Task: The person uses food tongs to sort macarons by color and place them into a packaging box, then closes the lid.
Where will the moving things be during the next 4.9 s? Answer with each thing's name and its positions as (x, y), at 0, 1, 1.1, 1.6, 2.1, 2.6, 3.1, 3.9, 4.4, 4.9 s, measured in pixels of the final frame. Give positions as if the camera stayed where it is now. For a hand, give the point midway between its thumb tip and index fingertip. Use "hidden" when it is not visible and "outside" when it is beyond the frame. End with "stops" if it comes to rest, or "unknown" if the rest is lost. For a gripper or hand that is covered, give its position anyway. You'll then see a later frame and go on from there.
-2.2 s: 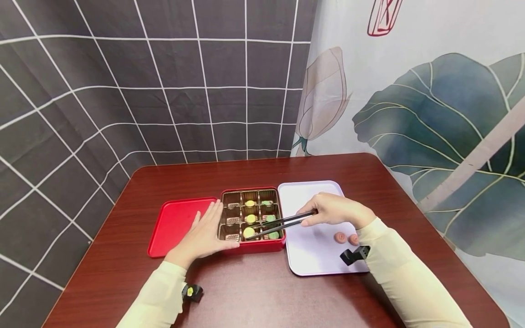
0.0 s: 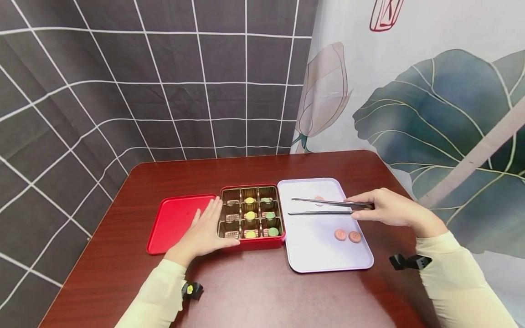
metal food tongs: (330, 207) (367, 221) (368, 221) (371, 224) (375, 229) (380, 233) (380, 232) (373, 226) (353, 216) (328, 209)
pink macaron: (340, 234) (340, 234) (340, 234) (340, 234) (340, 234) (340, 234) (340, 233) (333, 226) (315, 214) (291, 209)
right hand: (353, 212) (392, 227) (392, 227) (396, 231) (400, 235) (405, 238) (405, 238) (394, 232) (374, 222) (350, 214)

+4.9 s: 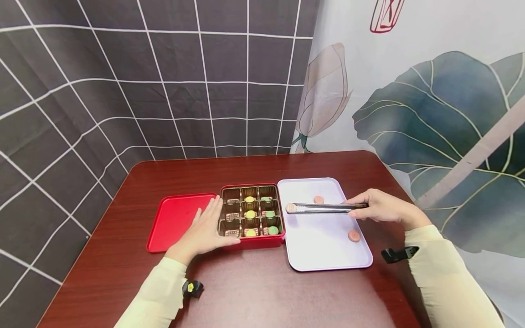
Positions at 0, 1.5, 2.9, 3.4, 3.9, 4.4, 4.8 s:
metal food tongs: (328, 208) (274, 215) (255, 216) (254, 215) (253, 217) (259, 215) (278, 209)
pink macaron: (291, 208) (238, 222) (228, 228) (228, 230) (231, 232) stops
right hand: (350, 214) (295, 217) (275, 213) (273, 212) (272, 215) (280, 213) (300, 211)

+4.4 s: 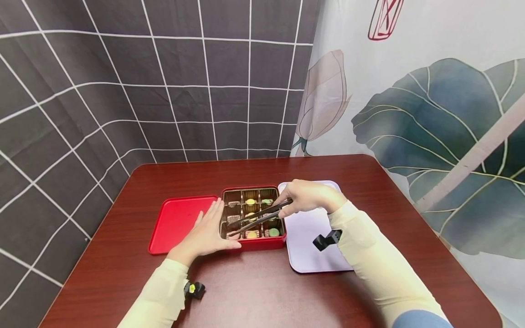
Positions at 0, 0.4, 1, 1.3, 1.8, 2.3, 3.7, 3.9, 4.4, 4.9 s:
metal food tongs: (260, 217) (279, 211) (322, 210) (339, 211) (366, 216) (379, 220) (393, 232) (393, 232) (392, 231) (368, 224)
pink macaron: hidden hidden (353, 238) (353, 238) (353, 238) (353, 238) (354, 236) (354, 236) (353, 235) (331, 226)
right hand: (281, 215) (300, 213) (345, 213) (362, 217) (391, 223) (405, 227) (418, 233) (418, 233) (417, 234) (389, 228)

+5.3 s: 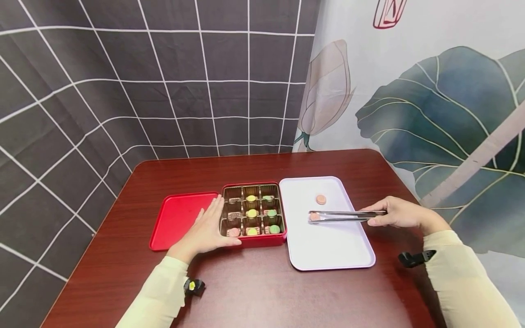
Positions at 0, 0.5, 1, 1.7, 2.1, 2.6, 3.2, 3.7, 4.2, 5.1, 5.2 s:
metal food tongs: (349, 216) (333, 212) (342, 214) (339, 215) (335, 213) (330, 210) (316, 206) (302, 203) (288, 203) (265, 204) (265, 203)
pink macaron: (315, 217) (306, 211) (306, 211) (304, 211) (301, 208) (292, 205) (279, 203) (267, 201) (254, 204) (234, 209) (233, 209)
right hand: (368, 221) (353, 218) (362, 221) (359, 224) (357, 222) (351, 219) (337, 213) (323, 207) (309, 206) (285, 205) (284, 204)

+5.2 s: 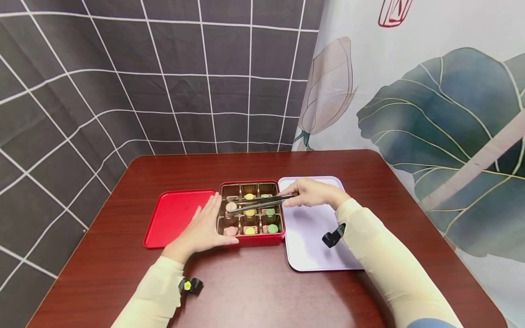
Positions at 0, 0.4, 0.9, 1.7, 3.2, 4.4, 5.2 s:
metal food tongs: (263, 202) (258, 201) (254, 200) (252, 200) (273, 193) (339, 196) (355, 205)
right hand: (283, 204) (278, 202) (274, 200) (271, 199) (293, 197) (358, 206) (375, 216)

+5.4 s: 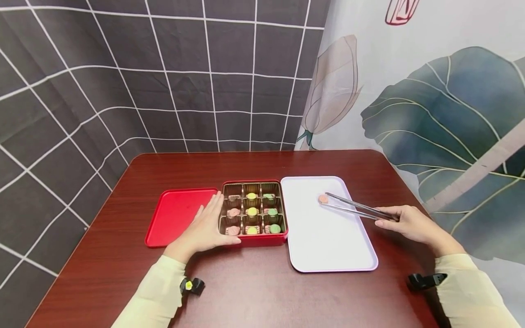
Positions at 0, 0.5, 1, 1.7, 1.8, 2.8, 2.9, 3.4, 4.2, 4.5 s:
metal food tongs: (359, 208) (358, 209) (358, 209) (354, 210) (354, 209) (327, 196) (323, 195) (301, 190) (276, 188) (272, 188)
pink macaron: (323, 199) (323, 199) (323, 198) (320, 199) (319, 198) (291, 188) (287, 188) (266, 187) (243, 188) (238, 190)
right hand: (379, 219) (378, 220) (377, 220) (374, 220) (373, 220) (349, 205) (345, 204) (322, 196) (297, 191) (292, 191)

